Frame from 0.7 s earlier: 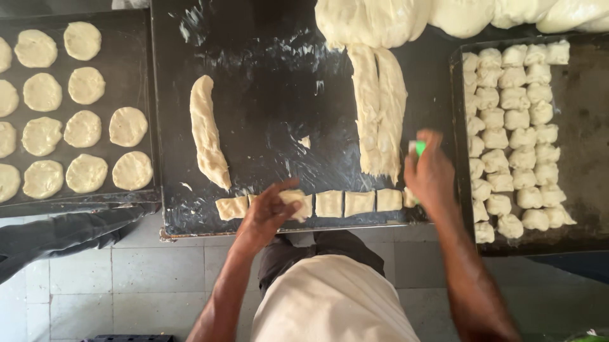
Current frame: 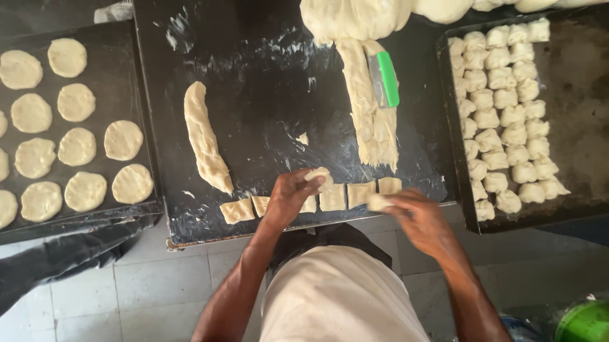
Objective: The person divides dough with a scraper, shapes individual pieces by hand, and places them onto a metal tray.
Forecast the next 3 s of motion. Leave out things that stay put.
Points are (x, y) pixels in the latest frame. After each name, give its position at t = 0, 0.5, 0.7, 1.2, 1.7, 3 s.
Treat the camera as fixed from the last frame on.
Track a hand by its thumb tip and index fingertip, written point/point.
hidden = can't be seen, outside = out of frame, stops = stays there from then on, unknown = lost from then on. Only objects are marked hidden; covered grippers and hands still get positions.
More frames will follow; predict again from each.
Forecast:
dough piece: (319, 178) (277, 196) (265, 207) (342, 167) (525, 95) (523, 47)
dough piece: (361, 194) (361, 194) (361, 194) (361, 194) (361, 194) (256, 125)
dough piece: (389, 186) (389, 186) (389, 186) (389, 186) (389, 186) (310, 146)
left hand: (320, 182)/(316, 171) (300, 195)/(313, 177) (284, 202)/(300, 179) (336, 176)/(343, 163) (408, 133)/(420, 111) (251, 138)/(250, 122)
right hand: (385, 211)/(382, 200) (307, 214)/(301, 195) (300, 213)/(294, 201) (346, 195)/(346, 173) (553, 94)/(511, 95) (321, 167)/(324, 159)

